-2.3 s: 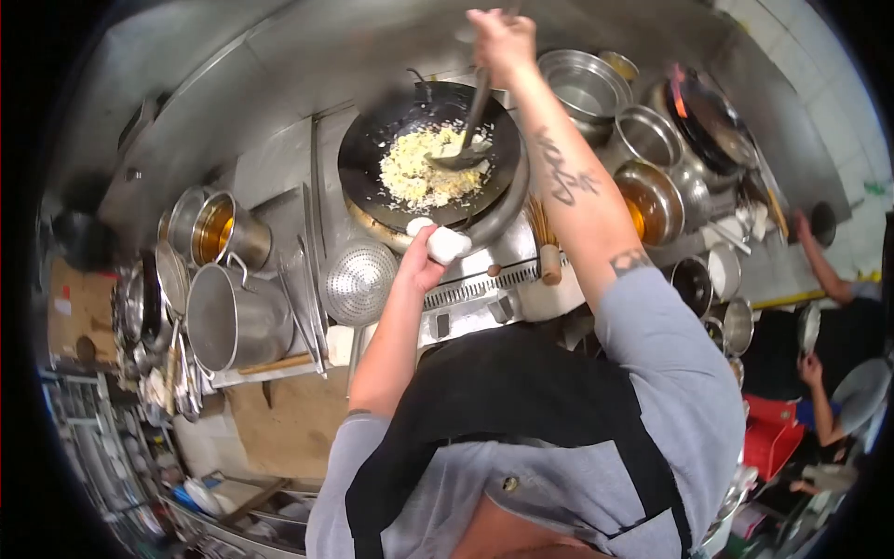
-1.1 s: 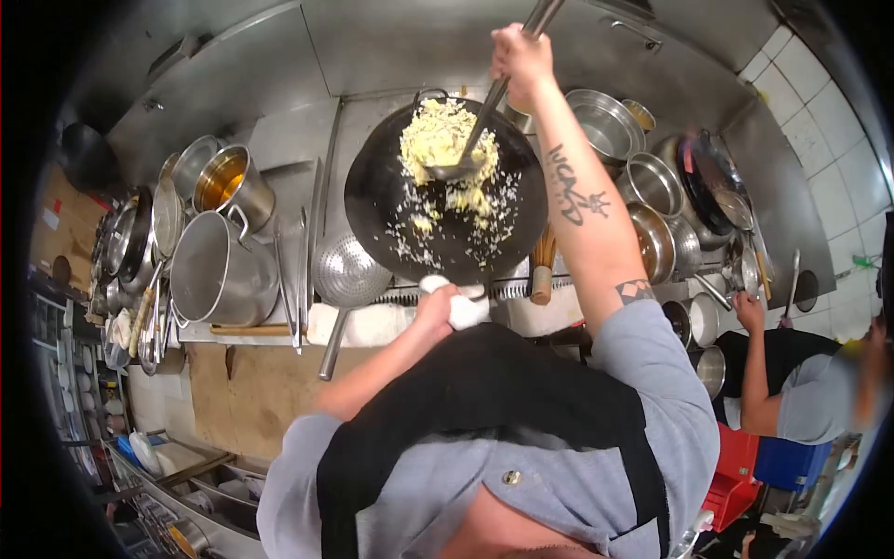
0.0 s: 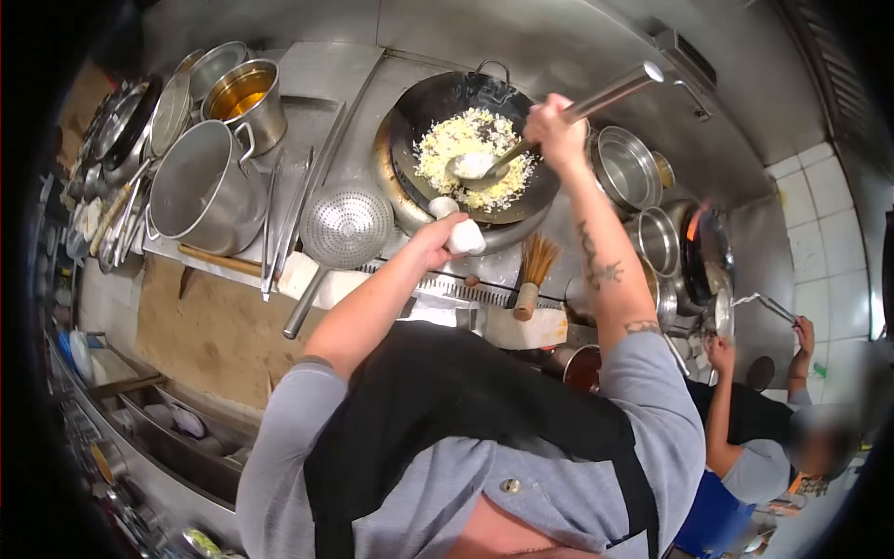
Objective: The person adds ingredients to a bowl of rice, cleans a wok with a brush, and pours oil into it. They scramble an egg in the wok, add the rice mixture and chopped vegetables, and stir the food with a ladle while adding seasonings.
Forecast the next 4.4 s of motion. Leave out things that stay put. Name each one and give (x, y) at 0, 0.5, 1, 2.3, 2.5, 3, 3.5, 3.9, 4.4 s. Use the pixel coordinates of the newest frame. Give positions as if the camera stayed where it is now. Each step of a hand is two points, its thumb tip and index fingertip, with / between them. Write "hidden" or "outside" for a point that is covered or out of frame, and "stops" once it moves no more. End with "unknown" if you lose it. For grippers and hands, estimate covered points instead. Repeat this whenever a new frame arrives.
black wok: (472, 150) (479, 149) (479, 149) (478, 150) (478, 150) (472, 178) (468, 179) (465, 180) (476, 146)
long-handled steel ladle: (528, 143) (503, 105) (526, 115) (512, 101) (566, 116) (558, 154) (574, 142) (586, 134) (559, 128)
white cloth: (460, 231) (466, 228) (465, 229) (464, 232) (465, 231) (455, 287) (449, 292) (445, 296) (451, 240)
left hand: (463, 220)/(465, 223) (467, 215)/(467, 217) (470, 212)/(470, 213) (467, 217)/(467, 217) (467, 216)/(468, 217) (461, 256)/(470, 252) unknown
right hand: (537, 104)/(549, 120) (520, 55)/(536, 63) (560, 70)/(566, 84) (527, 62)/(538, 75) (584, 77)/(592, 89) (598, 47)/(601, 61) unknown

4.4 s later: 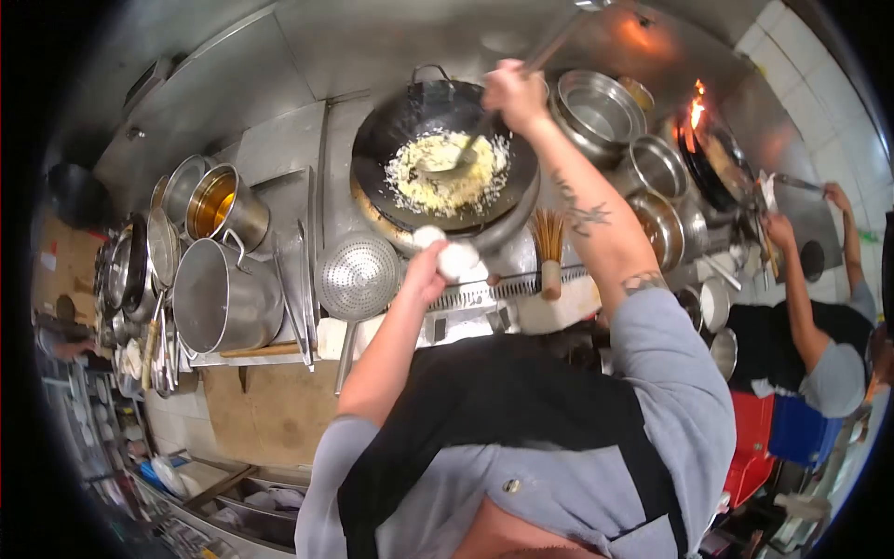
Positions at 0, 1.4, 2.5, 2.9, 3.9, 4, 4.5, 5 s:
long-handled steel ladle: (492, 112) (497, 234) stops
white cloth: (451, 254) (459, 313) stops
small steel bowl for chopped greens: hidden outside outside (297, 538) (429, 220) (398, 225) (342, 505) outside
left hand: (443, 244)/(445, 243) (417, 510)/(425, 504) outside (326, 542)/(323, 535) (369, 479)/(374, 468) (373, 487)/(376, 476) (357, 513)/(348, 506) outside/(309, 549)
right hand: (489, 72)/(500, 85) (486, 235)/(489, 227) (455, 462)/(460, 459) (375, 489)/(362, 486) (446, 183)/(427, 190) (427, 193)/(409, 204) (386, 503)/(361, 502) (424, 472)/(410, 460)

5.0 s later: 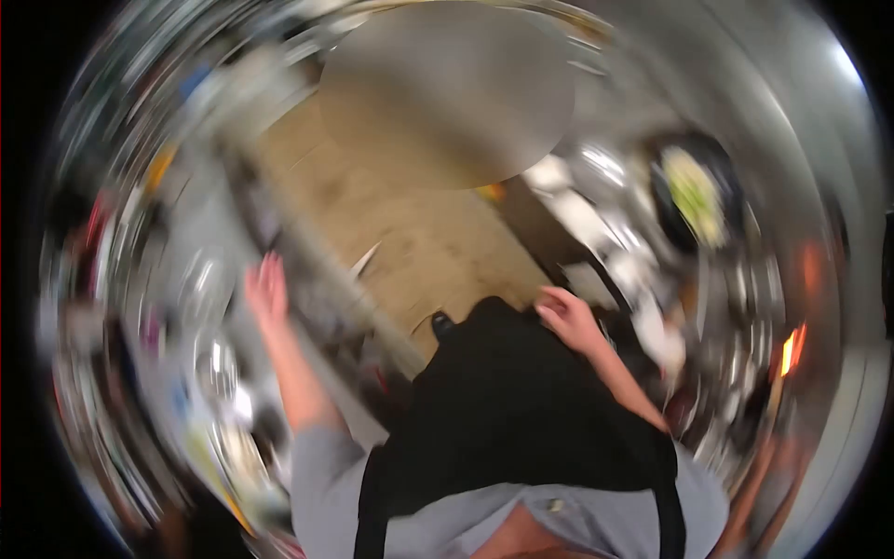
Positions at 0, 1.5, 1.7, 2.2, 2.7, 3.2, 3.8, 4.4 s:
squeeze bottle of dark sauce: hidden (694, 519) (722, 443) (707, 215) (705, 184) (699, 162) (763, 351) (646, 512)
left hand: (253, 269)/(268, 257) (626, 384)/(648, 362) (674, 426)/(723, 387) (689, 232)/(707, 198) (687, 190)/(698, 166) (682, 168)/(687, 148) (769, 360)/(770, 345) (631, 516)/(649, 513)
right hand: (541, 312)/(540, 293) (699, 515)/(708, 531) (722, 444)/(744, 448) (731, 361)/(751, 346) (720, 380)/(730, 380) (685, 392)/(697, 399) (657, 486)/(672, 490) (608, 528)/(615, 538)

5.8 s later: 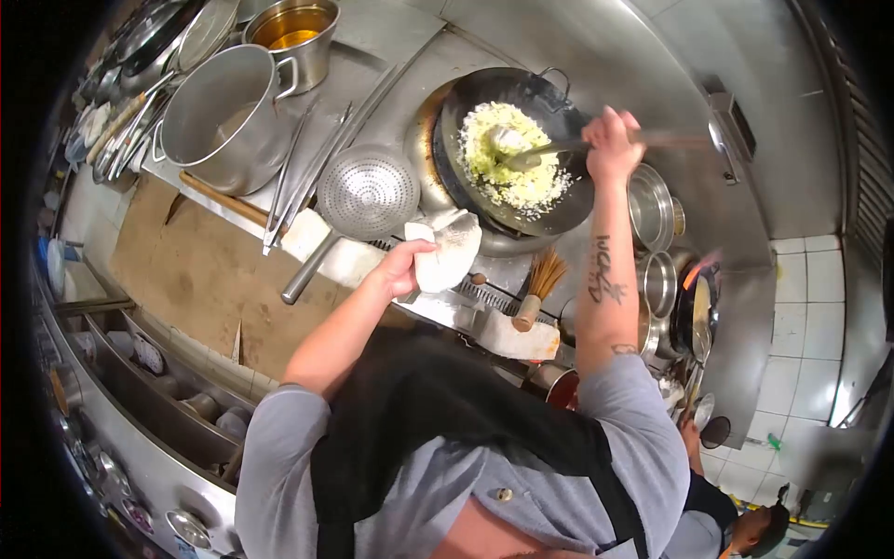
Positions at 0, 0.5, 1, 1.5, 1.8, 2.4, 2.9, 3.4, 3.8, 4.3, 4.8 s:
black wok: (514, 151) (517, 153) (511, 168) (501, 180) (511, 152) (515, 151) (516, 152) (504, 190) (500, 189) (520, 153) (519, 152)
long-handled steel ladle: (580, 144) (633, 147) (579, 153) (610, 167) (584, 265) (549, 252) (534, 226) (572, 326) (567, 271) (620, 150) (652, 160)
white cloth: (444, 250) (490, 234) (492, 257) (463, 301) (489, 232) (491, 233) (489, 233) (469, 316) (467, 318) (493, 230) (493, 232)
left hand: (436, 252)/(449, 247) (498, 212)/(501, 219) (492, 250)/(496, 252) (476, 275)/(480, 270) (496, 211)/(497, 218) (501, 217)/(501, 220) (504, 215)/(504, 221) (483, 284)/(487, 278) (480, 289)/(486, 284) (503, 216)/(502, 218) (502, 219)/(503, 222)
right hand: (615, 103)/(617, 124) (676, 114)/(674, 128) (669, 112)/(662, 122) (697, 155)/(691, 166) (630, 276)/(611, 255) (549, 285)/(556, 266) (550, 257)/(554, 233) (626, 361)/(621, 334) (599, 310)/(582, 294) (687, 111)/(668, 137) (701, 138)/(695, 149)

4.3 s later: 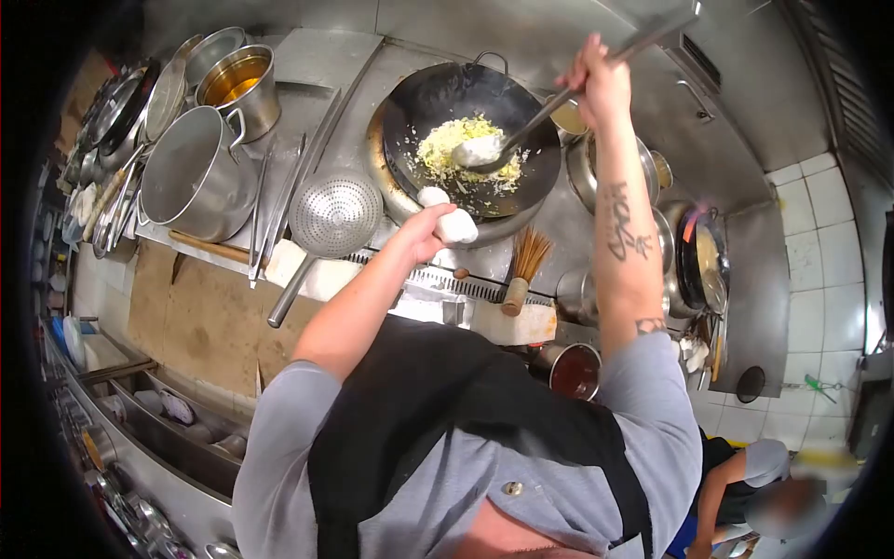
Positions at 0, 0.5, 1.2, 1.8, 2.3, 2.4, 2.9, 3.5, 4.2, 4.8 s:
black wok: (471, 141) (470, 138) (461, 174) (463, 140) (460, 138) (463, 138) (465, 139) (476, 166) (464, 143) (465, 153)
long-handled steel ladle: (552, 106) (593, 106) (533, 139) (542, 223) (555, 220) (532, 235) (497, 214) (561, 262) (529, 227) (528, 273)
white cloth: (451, 219) (454, 221) (452, 281) (451, 221) (451, 223) (452, 223) (452, 222) (456, 271) (452, 223) (447, 252)
left hand: (453, 203)/(456, 206) (457, 207)/(461, 210) (447, 261)/(450, 259) (450, 206)/(453, 208) (451, 205)/(455, 207) (452, 205)/(458, 208) (453, 206)/(458, 209) (451, 245)/(456, 246) (454, 200)/(460, 207) (449, 235)/(454, 237)
right hand: (590, 40)/(581, 73) (628, 66)/(624, 80) (603, 33)/(609, 56) (567, 226)/(547, 210) (543, 242)/(555, 218) (525, 250)/(540, 224) (498, 233)/(503, 210) (591, 297)/(581, 273) (513, 276)/(521, 262) (562, 332)/(558, 310)

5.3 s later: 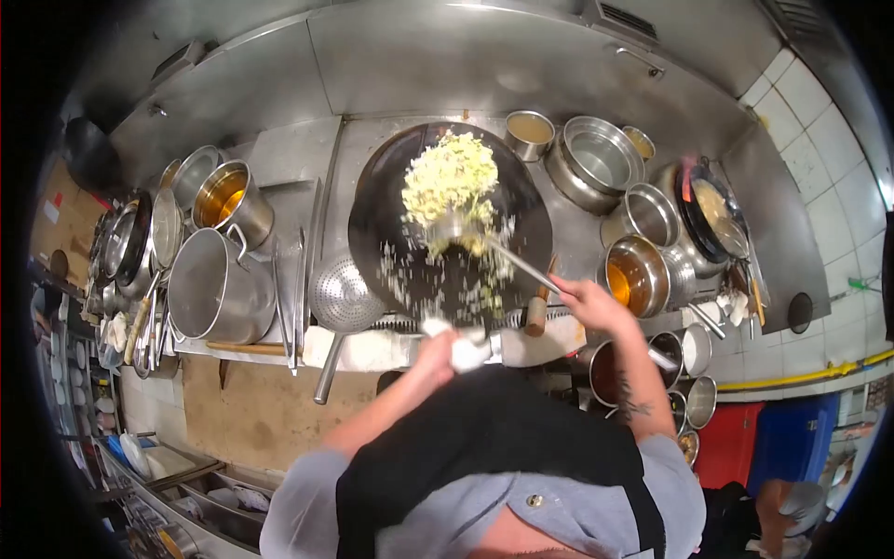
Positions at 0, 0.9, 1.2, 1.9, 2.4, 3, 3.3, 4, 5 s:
black wok: (450, 224) (428, 196) (428, 193) (441, 191) (446, 226) (442, 210) (442, 194) (436, 185) (431, 187)
long-handled steel ladle: (531, 271) (489, 167) (478, 97) (483, 158) (490, 157) (486, 156) (483, 134) (465, 156) (430, 142)
white cloth: (461, 348) (448, 266) (448, 266) (452, 270) (464, 344) (460, 314) (452, 272) stops
left hand: (451, 319)/(459, 316) (447, 244)/(451, 248) (451, 252)/(454, 252) (452, 258)/(459, 261) (454, 316)/(457, 311) (450, 300)/(457, 299) (448, 254)/(455, 258) stops
right hand: (560, 297)/(551, 276) (505, 110)/(512, 133) (498, 12)/(511, 50) (499, 97)/(506, 111) (511, 77)/(517, 97) (503, 95)/(506, 117) (519, 25)/(530, 57) (457, 112)/(478, 132) (428, 102)/(445, 116)

